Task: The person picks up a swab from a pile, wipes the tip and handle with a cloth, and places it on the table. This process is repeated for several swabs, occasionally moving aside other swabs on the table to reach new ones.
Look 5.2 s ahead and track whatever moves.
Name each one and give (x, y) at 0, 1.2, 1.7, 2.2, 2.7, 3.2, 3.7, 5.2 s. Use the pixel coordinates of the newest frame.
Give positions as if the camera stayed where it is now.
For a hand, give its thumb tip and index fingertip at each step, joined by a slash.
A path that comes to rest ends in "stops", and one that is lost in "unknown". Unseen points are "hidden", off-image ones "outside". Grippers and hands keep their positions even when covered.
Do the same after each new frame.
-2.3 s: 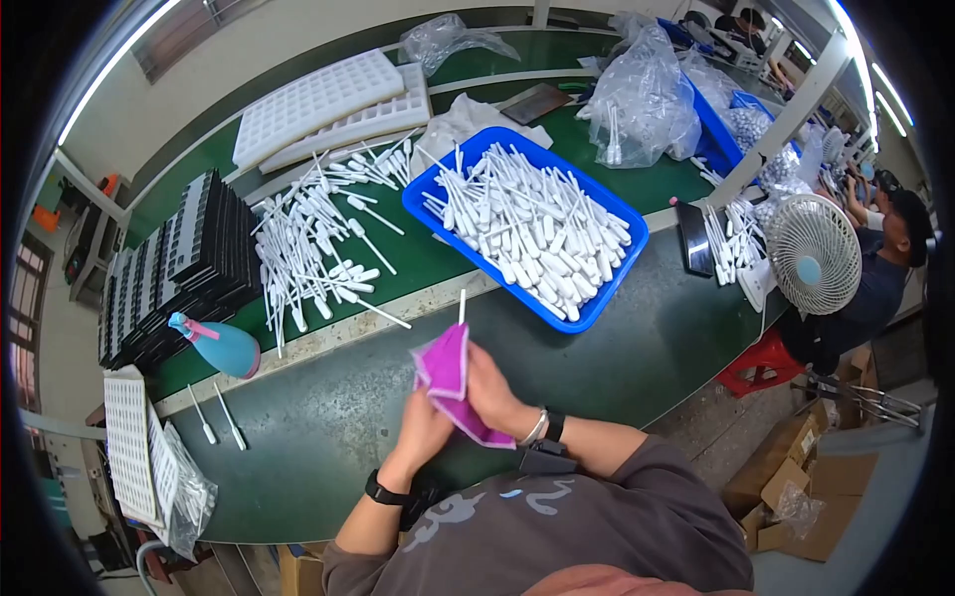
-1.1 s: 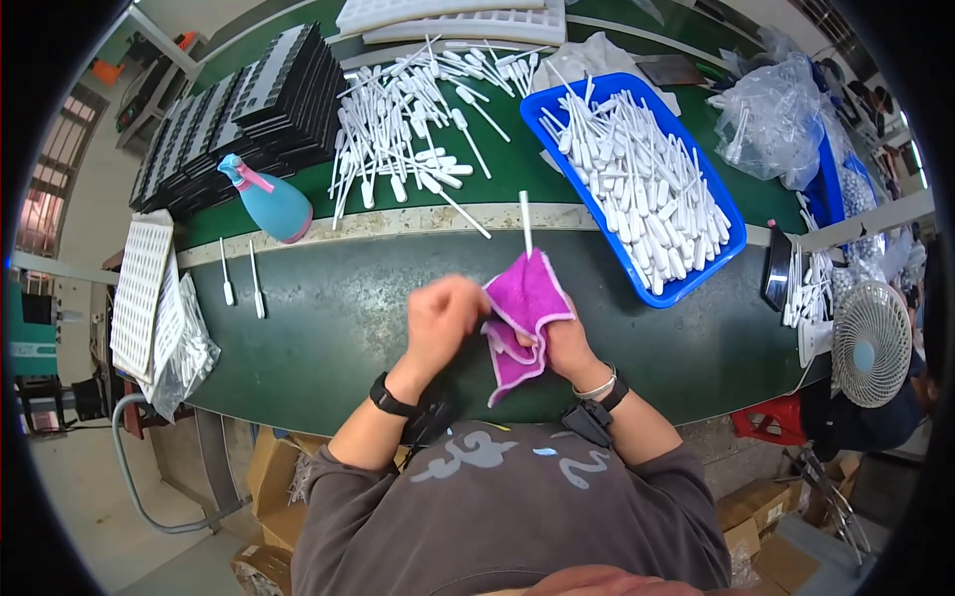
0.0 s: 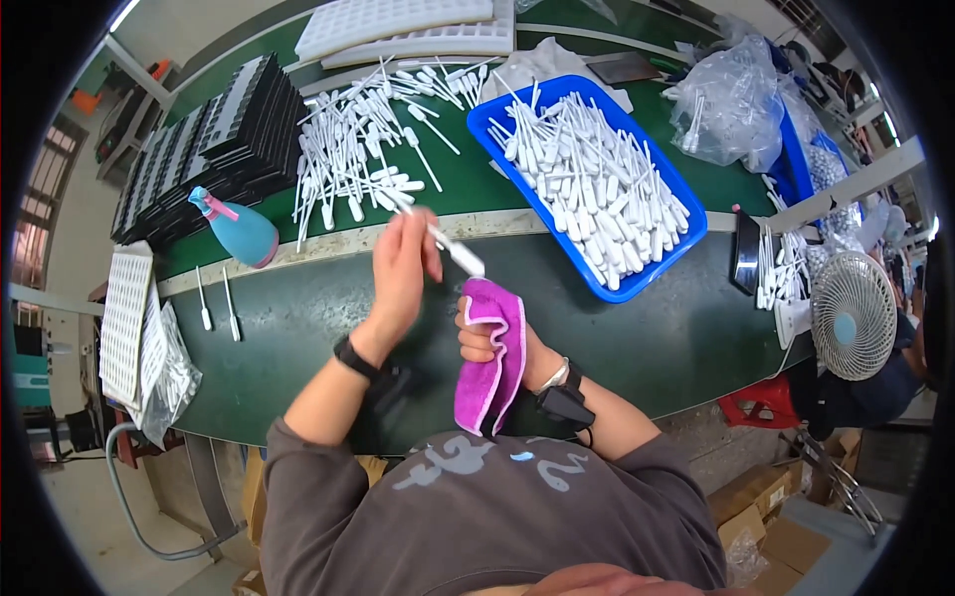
purple cloth: (491, 350) (483, 351) (483, 350) (494, 319) (496, 335) (480, 339) (476, 340) (512, 303)
white swab: hidden hidden hidden (512, 243) (482, 279) hidden hidden hidden
left hand: (419, 217)/(436, 227) (563, 108)/(563, 110) (599, 160)/(602, 155) (511, 233)/(521, 226) (486, 271)/(485, 261) (581, 123)/(585, 123) (552, 97)/(558, 95) (413, 253)/(426, 236)
right hand: (479, 295)/(474, 319) (470, 302)/(457, 323) (462, 305)/(465, 325) (524, 258)/(486, 263) (492, 281)/(480, 289) (474, 279)/(460, 293) (476, 282)/(454, 293) (560, 259)/(528, 251)

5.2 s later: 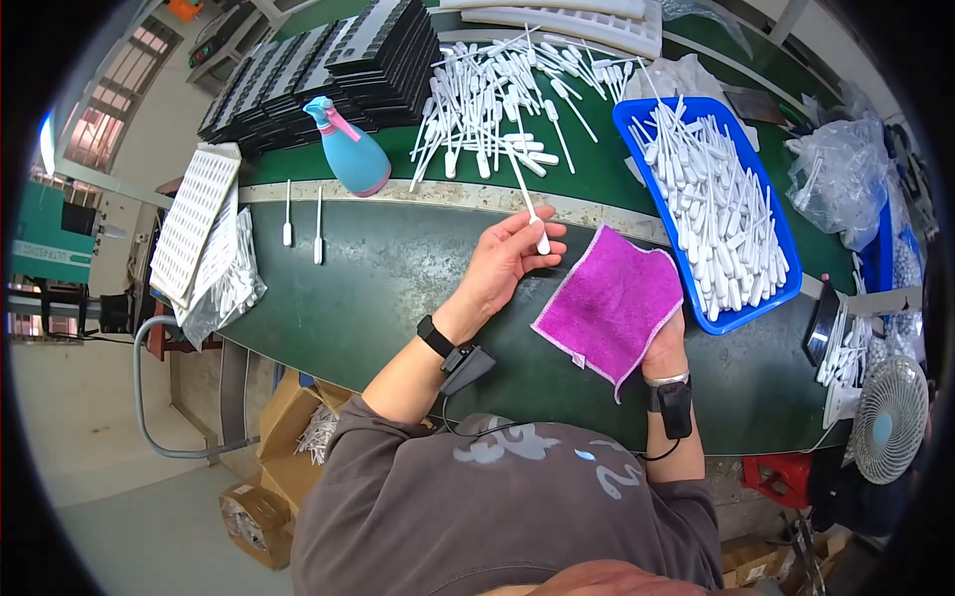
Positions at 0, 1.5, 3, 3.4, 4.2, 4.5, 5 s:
purple cloth: (610, 302) (585, 318) (593, 323) (590, 315) (592, 314) (586, 313) (614, 309)
white swab: (528, 203) (588, 251) hidden hidden hidden hidden hidden
white swab: hidden hidden hidden hidden (527, 202) (518, 217) (546, 201)
left hand: (537, 225)/(550, 212) (576, 239)/(581, 265) (599, 115)/(583, 116) (539, 157)/(537, 149) (514, 225)/(521, 215) (511, 230)/(519, 219) (537, 228)/(546, 217)
right hand: (667, 274)/(640, 257) (577, 310)/(570, 296) (599, 287)/(592, 308) (598, 280)/(590, 296) (599, 269)/(587, 293) (597, 279)/(587, 295) (627, 276)/(605, 281)

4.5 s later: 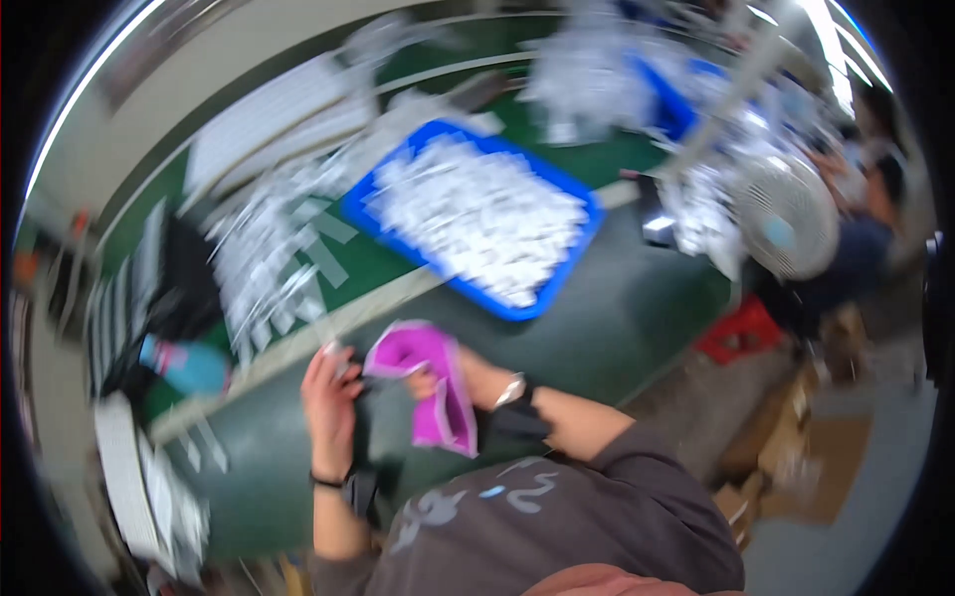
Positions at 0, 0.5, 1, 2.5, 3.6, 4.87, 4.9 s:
purple cloth: (428, 378) (447, 360) (427, 351) (411, 420) (441, 401) (465, 403) (463, 405)
white swab: (330, 343) (342, 315) (416, 399) (346, 382) (368, 378) (444, 239) (451, 242)
left hand: (330, 357)/(334, 342) (346, 342)/(352, 326) (414, 386)/(422, 402) (325, 377)/(340, 372) (372, 377)/(386, 391) (421, 241)/(428, 260) (425, 235)/(429, 254)
right hand: (418, 347)/(418, 365) (438, 328)/(424, 344) (419, 316)/(411, 328) (392, 382)/(374, 384) (428, 344)/(412, 367) (423, 376)/(414, 390) (422, 373)/(413, 388)

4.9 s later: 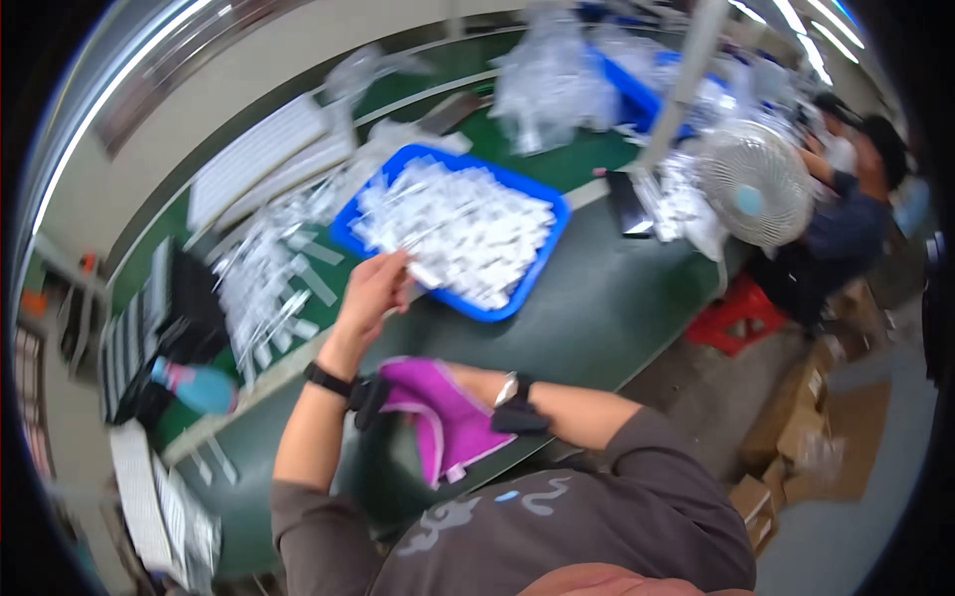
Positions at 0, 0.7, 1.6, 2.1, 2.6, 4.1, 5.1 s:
purple cloth: (440, 414) (435, 414) (408, 429) (405, 429) (409, 429) (414, 398) (415, 369)
left hand: (383, 262)/(389, 279) (324, 401)/(322, 409) (313, 456)/(318, 459) (326, 473)/(333, 476) (345, 470)/(355, 472) (280, 302)/(284, 295) (324, 376)/(338, 365)
right hand: (397, 388)/(392, 403) (411, 357)/(402, 373) (370, 399)/(370, 422) (364, 405)/(367, 427) (374, 418)/(373, 434) (393, 365)/(382, 383) (422, 331)/(389, 340)

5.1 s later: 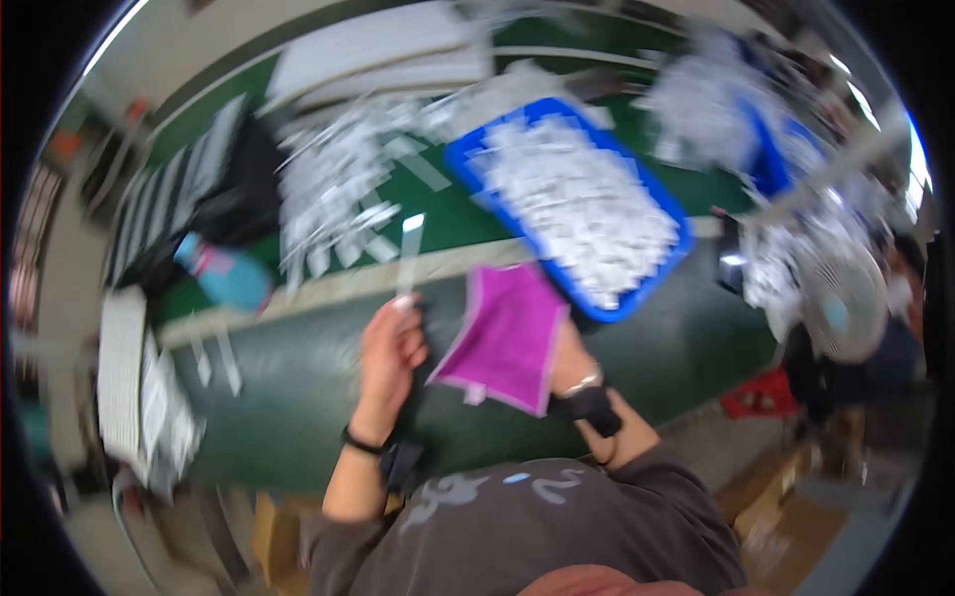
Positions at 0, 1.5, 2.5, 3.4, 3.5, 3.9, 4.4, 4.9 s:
purple cloth: (504, 335) (493, 317) (471, 374) (492, 347) (500, 343) (495, 330) stops
white swab: (409, 265) (474, 362) (435, 355) (559, 160) (551, 152) hidden hidden hidden
white swab: (446, 175) (446, 175) (446, 175) (446, 175) (446, 175) (446, 175) (414, 152) (396, 237)
left hand: (398, 307)/(416, 299) (478, 374)/(478, 382) (429, 346)/(436, 340) (570, 164)/(565, 171) (550, 156)/(545, 156) (373, 165)/(380, 162) (388, 160)/(392, 153) (382, 259)/(395, 255)
right hand: (526, 298)/(489, 294) (493, 290)/(491, 319) (460, 342)/(453, 353) (485, 299)/(487, 320) (493, 296)/(497, 321) (490, 296)/(494, 323) (493, 290)/(491, 318) (497, 287)/(497, 317)

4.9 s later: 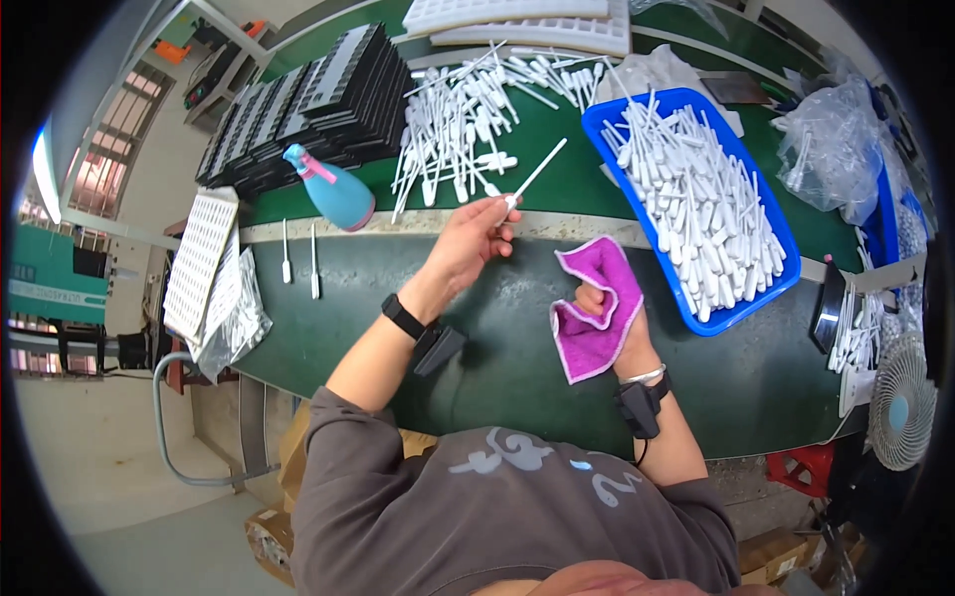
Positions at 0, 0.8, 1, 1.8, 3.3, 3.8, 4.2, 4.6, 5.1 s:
purple cloth: (600, 305) (583, 294) (617, 302) (552, 324) (581, 305) (572, 303) (578, 302) (579, 306) (585, 310)
white swab: (534, 176) (600, 257) (591, 330) (543, 269) hidden hidden hidden hidden hidden
bunch of white swabs: (569, 79) (569, 79) (569, 79) (569, 79) hidden (567, 98) (544, 157) (555, 174) (555, 174)
left hand: (506, 203)/(519, 203) (569, 298)/(577, 292) (584, 340)/(586, 357) (526, 256)/(533, 276) (602, 85)/(600, 83) (583, 86)/(587, 70) (552, 127)/(560, 118) (498, 138)/(502, 118) (513, 204)/(528, 195)
right hand: (611, 265)/(602, 294) (586, 286)/(562, 286) (630, 268)/(625, 282) (539, 310)/(527, 305) (587, 259)/(586, 289) (578, 262)/(574, 295) (578, 261)/(578, 297) (583, 256)/(580, 290) (594, 261)/(588, 293)

